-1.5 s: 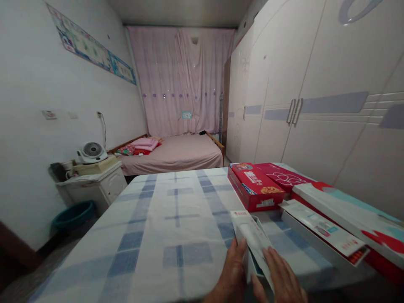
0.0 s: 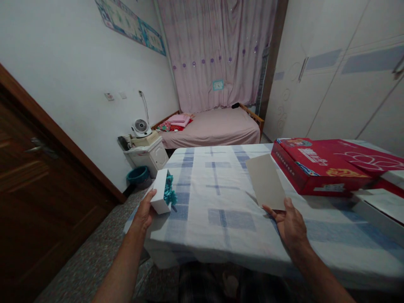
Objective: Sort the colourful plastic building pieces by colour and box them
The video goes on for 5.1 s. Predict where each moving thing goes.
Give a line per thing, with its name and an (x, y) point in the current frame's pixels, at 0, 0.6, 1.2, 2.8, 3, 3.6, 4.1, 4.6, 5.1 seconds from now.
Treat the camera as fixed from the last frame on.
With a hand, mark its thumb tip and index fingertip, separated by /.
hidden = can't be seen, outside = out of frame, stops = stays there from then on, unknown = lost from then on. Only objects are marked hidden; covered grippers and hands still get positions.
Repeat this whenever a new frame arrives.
small white box: (161, 191) (163, 184) (163, 180) hidden (230, 188) (208, 167) (200, 158) stops
small white cardboard lid: (266, 182) (265, 182) (264, 182) hidden (254, 170) (218, 151) (203, 144) (217, 153) (211, 157)
teal plastic building pieces: (170, 191) (178, 195) stops
left hand: (157, 192)/(159, 188) (161, 188)/(157, 182) (148, 189)/(156, 180) unknown

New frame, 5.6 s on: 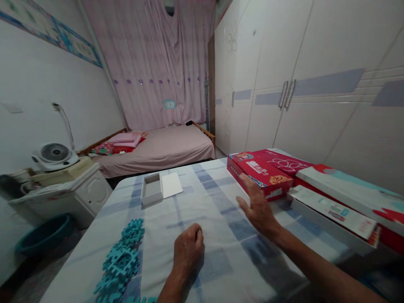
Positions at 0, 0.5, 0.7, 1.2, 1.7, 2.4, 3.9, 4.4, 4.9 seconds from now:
long white box: (330, 224) (330, 224) (330, 224) (330, 224) (330, 224) (330, 224) (276, 233) (180, 247) (157, 243)
long printed cardboard lid: (333, 212) (333, 212) (371, 225) (360, 228) (386, 228) (266, 247) (251, 259) stops
orange plastic building pieces: hidden hidden hidden hidden (373, 232) (373, 232) (277, 235) (176, 250) (145, 250)
left hand: (198, 231)/(201, 237) (198, 231)/(200, 234) (198, 231)/(200, 234) (198, 231)/(200, 235) (198, 231)/(199, 233) (198, 231)/(200, 234) (231, 248)/(233, 237) (160, 272)/(157, 256) (155, 268)/(154, 258)
right hand: (240, 197)/(240, 177) (339, 227)/(344, 211) (338, 224)/(343, 212) (348, 233)/(336, 213) (368, 237)/(351, 216) (276, 250)/(261, 230) (299, 260)/(295, 255) (195, 260)/(194, 264) (162, 236)/(162, 239)

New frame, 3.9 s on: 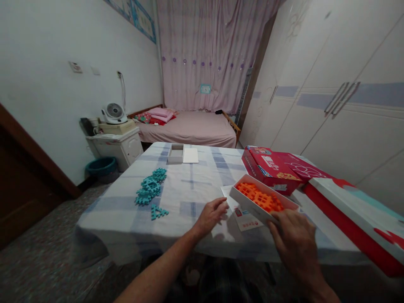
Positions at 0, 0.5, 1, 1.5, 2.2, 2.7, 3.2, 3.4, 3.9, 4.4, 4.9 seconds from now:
long white box: (261, 202) (189, 187) (176, 179) (172, 175) (175, 173) (169, 175) (168, 174) (167, 172) (168, 171) (173, 174) (180, 172)
orange plastic building pieces: (260, 198) (188, 184) (172, 178) (169, 175) (167, 175) (162, 179) (156, 181) (155, 181) (158, 183) (165, 189) (165, 189)
left hand: (224, 202)/(228, 200) (175, 195)/(173, 190) (171, 195)/(172, 190) (169, 193)/(173, 193) (166, 193)/(170, 192) (147, 187)/(145, 181) stops
right hand: (271, 221)/(270, 219) (197, 197)/(196, 199) (180, 176)/(180, 177) (175, 172)/(168, 155) (176, 172)/(179, 149) (167, 173)/(166, 153) (162, 176)/(162, 154) (161, 176)/(160, 154) (164, 178)/(162, 157) (166, 177)/(165, 155) (174, 178)/(174, 156)

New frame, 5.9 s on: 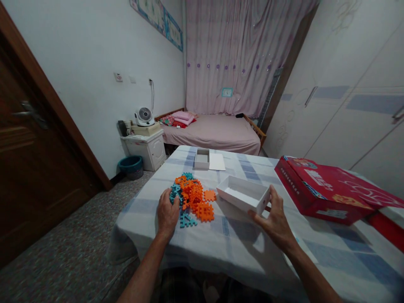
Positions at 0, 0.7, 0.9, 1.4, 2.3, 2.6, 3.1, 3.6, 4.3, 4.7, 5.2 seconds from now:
long white box: (244, 196) (232, 161) (221, 162) stops
long printed cardboard lid: (302, 250) (302, 250) (302, 250) (302, 250) (302, 250) (302, 250) (302, 250) (302, 250) (302, 250) (272, 225) (271, 223)
orange plastic building pieces: (196, 199) (196, 199) (196, 199) (196, 199) (188, 187) (190, 190) stops
left hand: (175, 196)/(173, 188) (176, 195)/(172, 188) (176, 195)/(172, 188) (176, 195)/(173, 188) (170, 186)/(168, 181) (166, 185)/(165, 182) (164, 186)/(164, 182) (164, 186)/(165, 183) (165, 186)/(168, 186) stops
right hand: (249, 208)/(269, 184) (229, 165)/(245, 158) (221, 171)/(231, 163) (206, 219)/(211, 188) (185, 209)/(191, 183) (202, 213)/(206, 191) (287, 244)/(293, 233) (284, 242)/(290, 231) (283, 232)/(288, 225) (276, 234)/(279, 227) (276, 231)/(277, 224)

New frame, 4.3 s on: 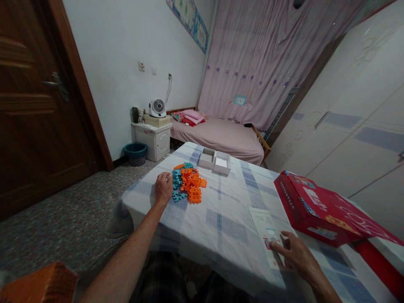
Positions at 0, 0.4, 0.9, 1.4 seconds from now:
long printed cardboard lid: (268, 237) (264, 229) (263, 227) (267, 234)
right hand: (272, 240)/(278, 236) (265, 240)/(269, 235) (266, 238)/(268, 232) (280, 237)/(270, 217)

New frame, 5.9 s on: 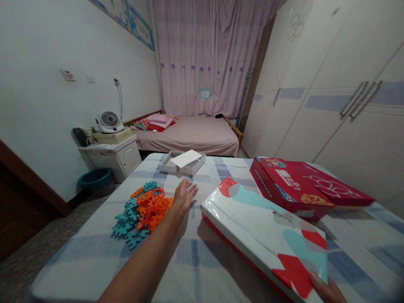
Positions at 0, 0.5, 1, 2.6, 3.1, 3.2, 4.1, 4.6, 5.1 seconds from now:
red shoebox base: hidden (215, 295) (222, 298) (211, 226) (186, 218) (180, 212) (171, 201) (183, 210) (195, 210)
white, teal and red shoebox lid: hidden (226, 241) (230, 247) (256, 280) stops
purple plastic building pieces: hidden hidden hidden (208, 247) (150, 229) (141, 225) (111, 235) (125, 248) (125, 248)
left hand: (187, 180)/(188, 179) (188, 234)/(189, 220) (189, 236)/(194, 225) (192, 240)/(185, 208) (167, 217)/(180, 211) (159, 215)/(176, 207) (174, 208)/(178, 202) (182, 209)/(188, 203) (194, 209)/(199, 205)

